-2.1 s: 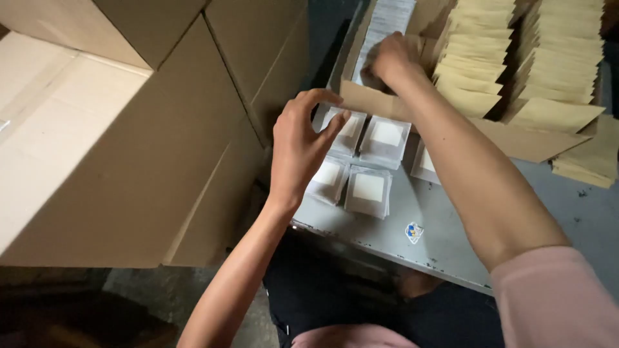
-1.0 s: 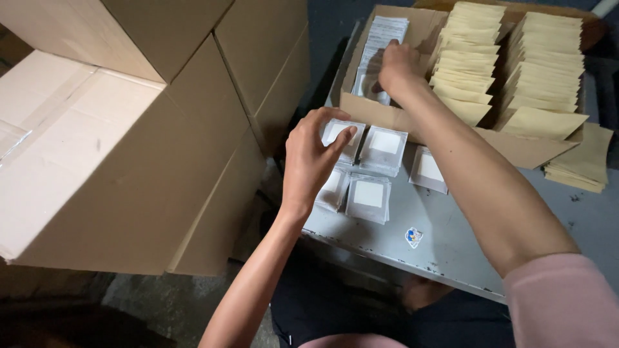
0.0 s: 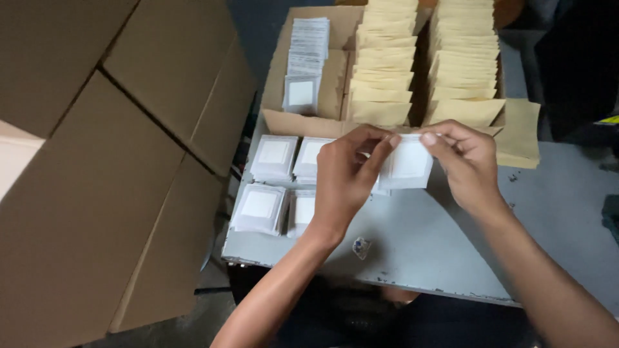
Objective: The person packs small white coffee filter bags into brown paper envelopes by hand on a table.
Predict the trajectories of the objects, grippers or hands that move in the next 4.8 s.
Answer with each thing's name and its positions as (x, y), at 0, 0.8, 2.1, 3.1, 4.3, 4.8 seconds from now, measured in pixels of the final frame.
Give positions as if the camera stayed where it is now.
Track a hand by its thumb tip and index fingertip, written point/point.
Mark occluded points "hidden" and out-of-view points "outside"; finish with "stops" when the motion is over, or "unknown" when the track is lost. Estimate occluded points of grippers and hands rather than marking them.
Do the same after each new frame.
white filter bag: (405, 161) (416, 192) (401, 145) (402, 145) (382, 171) (376, 171)
left hand: (400, 137)/(396, 141) (408, 131)/(407, 135) (408, 162)/(383, 154) (400, 146)/(383, 123) (369, 141)/(363, 141) (359, 150)/(366, 143)
right hand: (423, 134)/(417, 131) (431, 163)/(430, 159) (415, 151)/(412, 150) (409, 163)/(417, 128) (394, 170)/(394, 166) (386, 172)/(395, 157)

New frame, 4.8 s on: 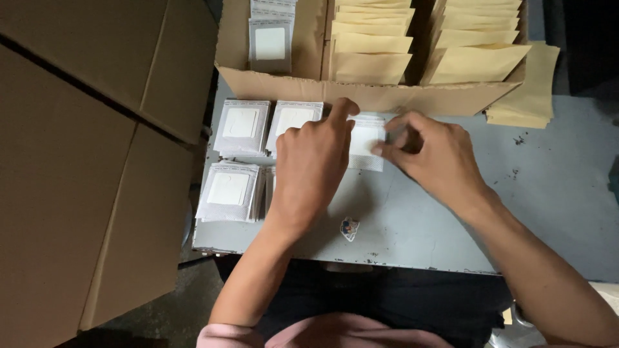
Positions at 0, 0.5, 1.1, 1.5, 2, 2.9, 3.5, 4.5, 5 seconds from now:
white filter bag: (270, 44) (270, 44) (270, 44) (270, 44) (270, 44) (260, 33) (251, 24) (435, 124) (404, 140)
left hand: (343, 126)/(352, 116) (348, 114)/(344, 105) (354, 113)/(350, 105) (292, 82)/(303, 67) (207, 50)/(225, 8) (212, 42)/(223, 12) (192, 41)/(211, 17) (450, 102)/(437, 96) (391, 93)/(396, 91)
right hand: (376, 149)/(387, 130) (360, 167)/(360, 140) (358, 168)/(360, 146) (373, 141)/(373, 132) (291, 23)/(272, 28) outside (262, 22)/(256, 8) (451, 93)/(453, 89) (445, 120)/(445, 75)

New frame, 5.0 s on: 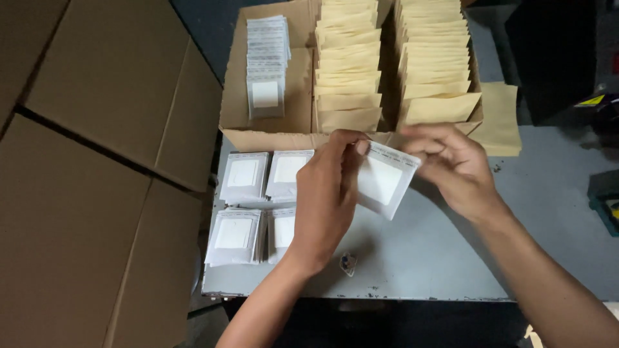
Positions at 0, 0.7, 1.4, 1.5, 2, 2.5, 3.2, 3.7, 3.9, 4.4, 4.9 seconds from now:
white filter bag: (383, 180) (388, 181) (403, 140) (401, 137) (388, 139) (399, 143) (390, 149) (380, 176) (361, 182) stops
left hand: (359, 147)/(363, 145) (381, 157)/(374, 158) (396, 179)/(380, 160) (395, 178)/(377, 157) (370, 151)/(363, 172) (379, 167)/(375, 162) (391, 174)/(370, 150) (347, 149)/(338, 152) (353, 156)/(341, 158) stops
right hand: (414, 161)/(408, 125) (406, 161)/(410, 158) (399, 155)/(403, 140) (390, 164)/(394, 143) (404, 153)/(391, 146) (408, 147)/(414, 146) (396, 161)/(412, 153) (391, 181)/(386, 167) (365, 184)/(364, 158) (367, 174)/(371, 164) (353, 207)/(349, 189)

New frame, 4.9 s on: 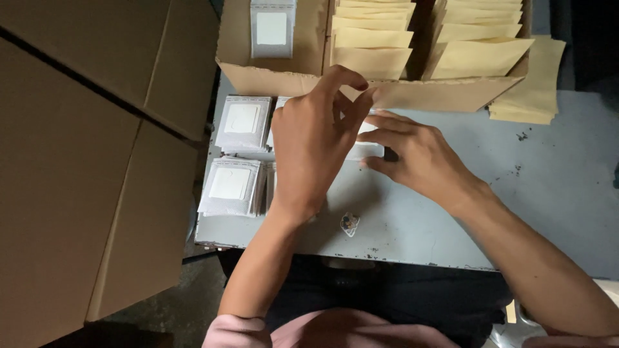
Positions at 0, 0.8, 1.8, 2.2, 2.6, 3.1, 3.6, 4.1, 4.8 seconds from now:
white filter bag: (272, 30) (272, 30) (272, 30) (272, 30) (272, 30) (268, 26) (265, 22) (291, 12) (427, 99)
left hand: (371, 93)/(360, 95) (296, 113)/(292, 118) (230, 142)/(232, 141) (218, 51)/(238, 35) (222, 41)/(230, 28) (239, 43)/(242, 17) (230, 36)/(242, 20) (195, 21)/outside (421, 48)/(410, 87)
right hand: (362, 161)/(359, 140) (333, 202)/(326, 174) (286, 234)/(276, 202) (285, 72)/(282, 75) (267, 34)/(258, 13) outside outside (279, 40)/(293, 12) (495, 70)/(471, 76)

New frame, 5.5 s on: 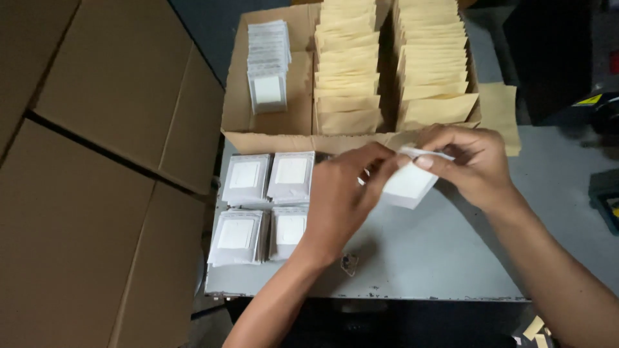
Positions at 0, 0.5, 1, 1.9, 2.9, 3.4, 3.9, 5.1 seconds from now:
white filter bag: (411, 179) (398, 147) (389, 134) (399, 146) (407, 129) (407, 134) (364, 177) (344, 174)
left hand: (407, 162)/(398, 165) (394, 153)/(379, 161) (390, 153)/(377, 150) (376, 142)/(382, 153) (386, 158)/(379, 149) (382, 160)/(375, 154) (347, 143)/(345, 139) (330, 206)/(335, 189)
right hand: (414, 161)/(422, 158) (407, 170)/(405, 141) (403, 160)/(406, 147) (404, 147)/(412, 154) (423, 140)/(428, 129) (416, 142)/(427, 130) (377, 185)/(379, 159) (365, 200)/(351, 188)

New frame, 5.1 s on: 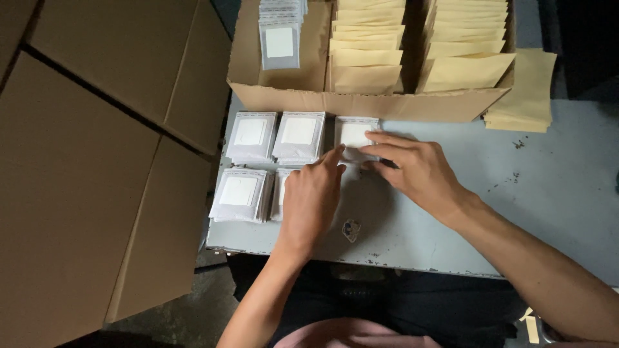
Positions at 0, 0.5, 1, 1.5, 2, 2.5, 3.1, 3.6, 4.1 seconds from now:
white filter bag: (280, 43) (280, 43) (280, 43) (280, 43) hidden hidden hidden (263, 24) outside
left hand: (339, 166)/(346, 149) (347, 167)/(348, 148) (285, 99)/(288, 91) (229, 36)/outside (238, 27)/outside (235, 11)/outside (236, 36)/(242, 12) (220, 36)/outside (234, 38)/outside
right hand: (375, 163)/(362, 149) (373, 165)/(365, 152) (390, 126)/(392, 125) (295, 27)/(281, 16) (289, 39)/(282, 23) (294, 33)/(287, 9) outside/(287, 3) (287, 11)/outside outside

